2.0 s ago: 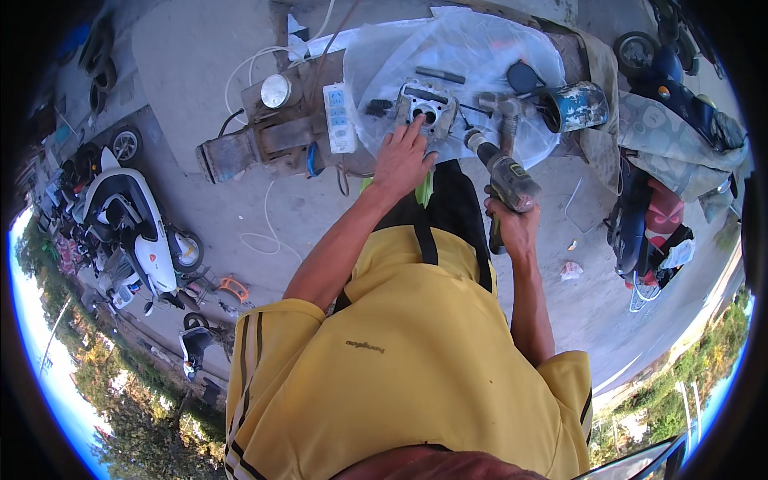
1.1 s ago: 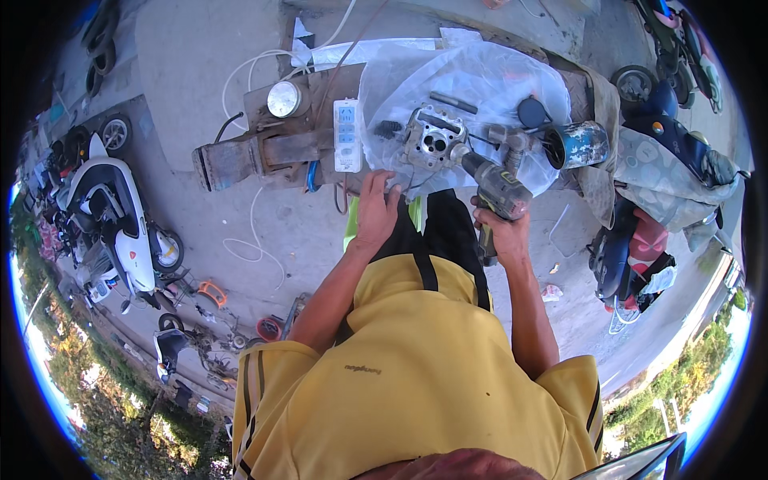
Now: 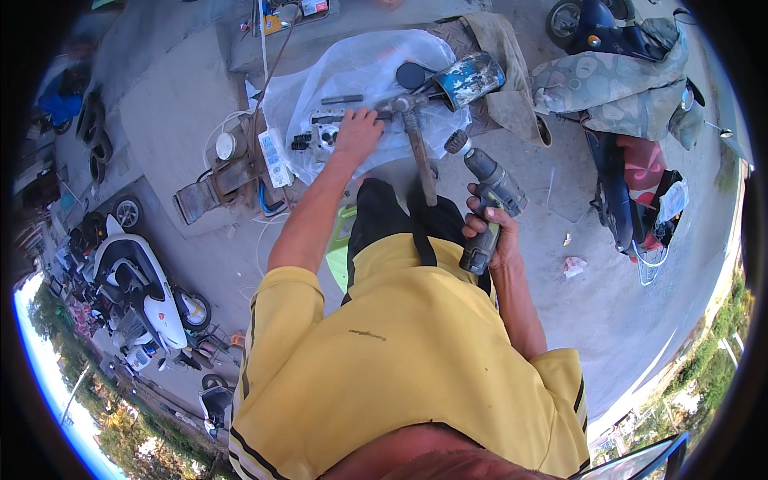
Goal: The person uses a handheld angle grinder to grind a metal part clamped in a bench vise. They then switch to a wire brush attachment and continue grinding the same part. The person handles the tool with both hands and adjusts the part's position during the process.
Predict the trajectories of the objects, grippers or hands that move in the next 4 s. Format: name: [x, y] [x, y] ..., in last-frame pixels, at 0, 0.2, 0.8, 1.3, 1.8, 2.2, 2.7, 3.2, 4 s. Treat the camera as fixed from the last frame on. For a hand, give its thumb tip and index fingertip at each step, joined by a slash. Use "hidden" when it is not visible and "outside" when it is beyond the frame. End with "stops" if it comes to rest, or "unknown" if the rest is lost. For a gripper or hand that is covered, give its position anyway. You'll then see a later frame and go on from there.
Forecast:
cordless drill with wire brush: [497, 192] [510, 194] [496, 171] [464, 168] [368, 180] [251, 180] [234, 181] [218, 192] [218, 192]
small metal engine valve: [379, 142] [382, 145] [389, 154] [338, 214] [248, 239] [225, 252] [224, 254] [216, 234] [201, 222]
left hand: [374, 131]/[376, 127] [384, 128]/[385, 121] [389, 159]/[389, 156] [327, 206]/[332, 202] [242, 235]/[245, 228] [228, 248]/[232, 240] [232, 253]/[235, 244] [223, 234]/[226, 229] [208, 217]/[216, 210]
right hand: [490, 213]/[472, 188] [501, 214]/[484, 188] [484, 196]/[479, 174] [457, 193]/[448, 172] [376, 211]/[370, 186] [280, 191]/[259, 161] [262, 183]/[231, 165] [234, 232]/[222, 215] [213, 230]/[205, 217]

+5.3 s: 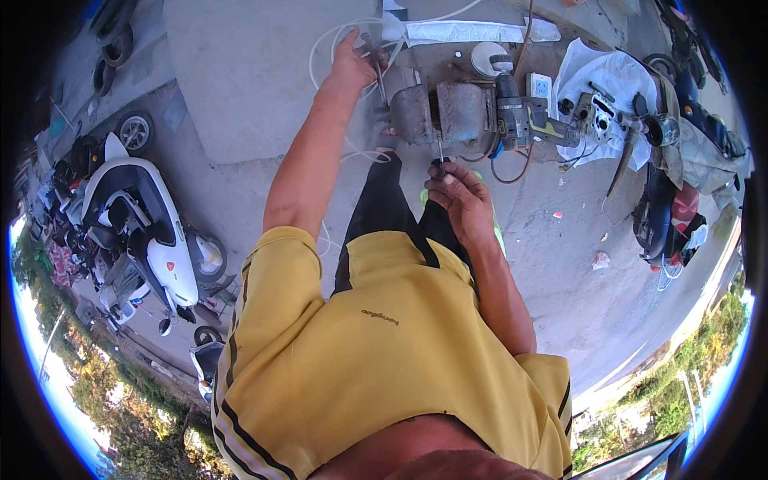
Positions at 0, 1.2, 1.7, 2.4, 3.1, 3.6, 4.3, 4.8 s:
small metal engine valve: [440, 156] [452, 165] [455, 163] [460, 159] [447, 168] [447, 162] [444, 154] [446, 154]
bench vise handle: [380, 82] [390, 132] [376, 79] [390, 128] [382, 72] [369, 117] [388, 153] [385, 150]
left hand: [351, 30]/[373, 46] [375, 123]/[404, 143] [330, 38]/[377, 56] [363, 131]/[395, 142] [346, 35]/[379, 43] [354, 90]/[379, 107] [400, 188]/[403, 184] [390, 178]/[395, 190]
right hand: [450, 178]/[444, 169] [440, 171]/[449, 160] [440, 164]/[450, 156] [448, 170]/[459, 159] [447, 180]/[442, 168] [450, 177]/[442, 166] [443, 168]/[437, 160] [444, 168]/[438, 159]

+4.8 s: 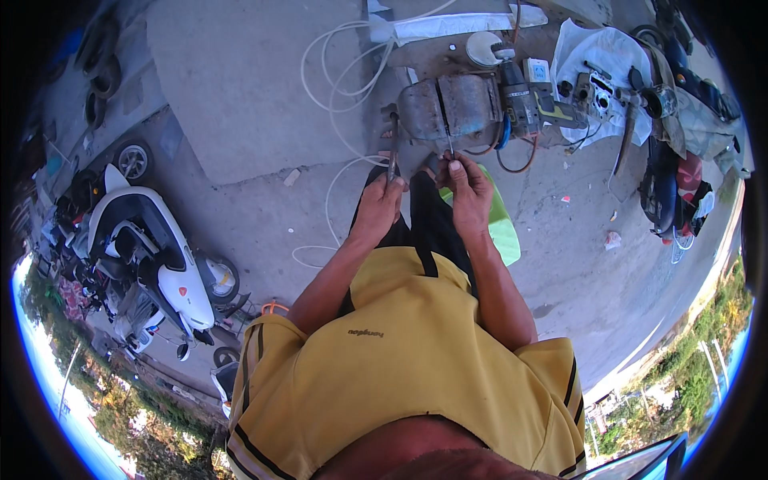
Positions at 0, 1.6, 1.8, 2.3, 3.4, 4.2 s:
cordless drill with wire brush: [520, 104] [520, 104] [520, 104] [520, 104] [548, 116] [437, 192]
bench vise handle: [392, 150] [397, 134] [398, 133] [397, 132] [401, 144] [401, 144]
left hand: [400, 178]/[406, 189] [408, 152]/[408, 157] [410, 152]/[408, 157] [410, 150]/[409, 155] [372, 175]/[361, 160] [425, 228]/[417, 195]
right hand: [455, 162]/[447, 154] [446, 171]/[445, 161] [446, 174]/[446, 163] [447, 175]/[445, 165] [552, 144]/[565, 114] [417, 204]/[412, 204]

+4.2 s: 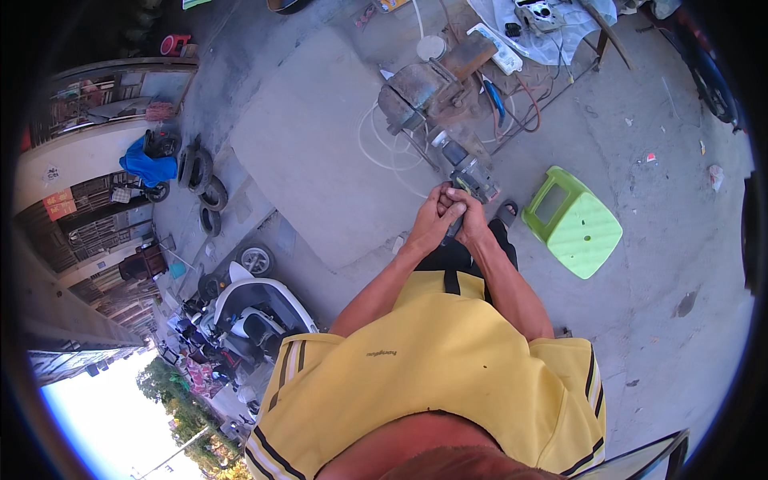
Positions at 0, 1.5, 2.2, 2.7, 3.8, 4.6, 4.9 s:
left hand: [460, 202]/[451, 183] [464, 192]/[454, 181] [467, 187]/[459, 182] [466, 183]/[457, 181] [461, 178]/[458, 176] [459, 176]/[457, 175] [459, 189]/[452, 189]
right hand: [450, 188]/[448, 191] [441, 185]/[437, 184] [444, 186]/[441, 185] [443, 184]/[440, 183] [446, 182]/[441, 180] [444, 179]/[438, 177] [444, 191]/[439, 187]

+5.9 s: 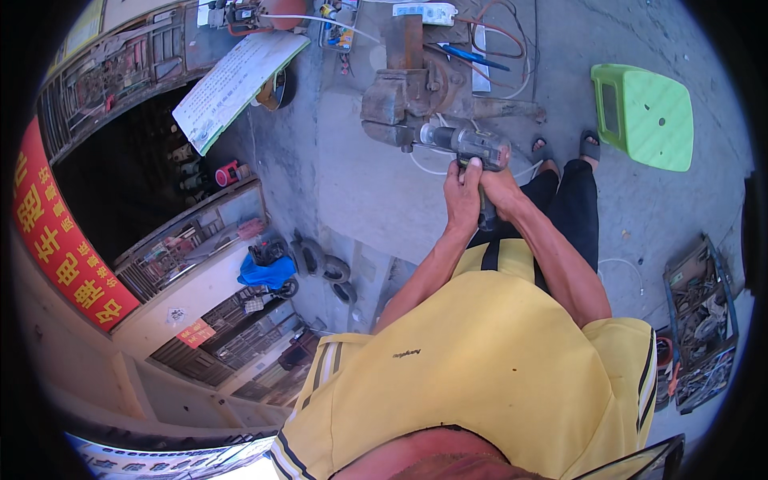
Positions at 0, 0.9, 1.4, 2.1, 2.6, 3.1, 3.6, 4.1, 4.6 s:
cordless drill with wire brush: [478, 145] [480, 143] [480, 146] [481, 148] [485, 161] [486, 174] [484, 182] stops
left hand: [473, 160]/[476, 161] [484, 156]/[481, 157] [486, 160]/[477, 161] [486, 162]/[477, 162] [466, 172]/[477, 158] [477, 176]/[483, 159] [474, 187]/[481, 161] [466, 190]/[477, 157] [476, 194]/[479, 153]
right hand: [465, 171]/[461, 173] [472, 171]/[469, 170] [471, 174]/[468, 175] [471, 177]/[466, 176] [477, 186]/[478, 169] [488, 186]/[485, 162] [488, 185]/[488, 157] stops

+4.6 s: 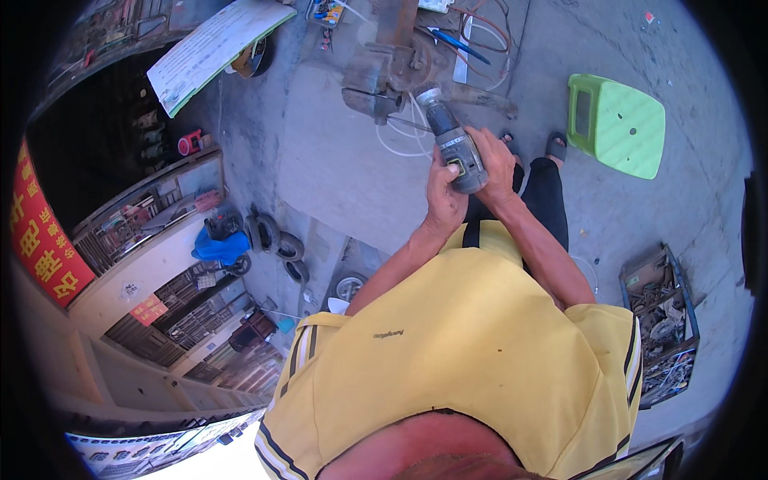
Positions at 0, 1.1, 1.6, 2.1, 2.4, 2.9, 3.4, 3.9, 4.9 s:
cordless drill with wire brush: [458, 156] [469, 142] [460, 153] [461, 168] [458, 173] [459, 179] [478, 159] [477, 168] [478, 167]
left hand: [451, 165]/[457, 130] [458, 152]/[461, 136] [458, 154]/[453, 136] [430, 138]/[456, 135] [446, 140]/[452, 147] [448, 151]/[447, 156] [446, 182]/[420, 154] [441, 181]/[456, 145] [451, 179]/[462, 148]
right hand: [464, 157]/[467, 130] [455, 165]/[459, 151] [461, 165]/[463, 142] [472, 162]/[468, 137] [476, 157]/[468, 135] [474, 163]/[467, 144] [470, 177]/[471, 155] [469, 189]/[467, 168] [470, 192]/[471, 174]

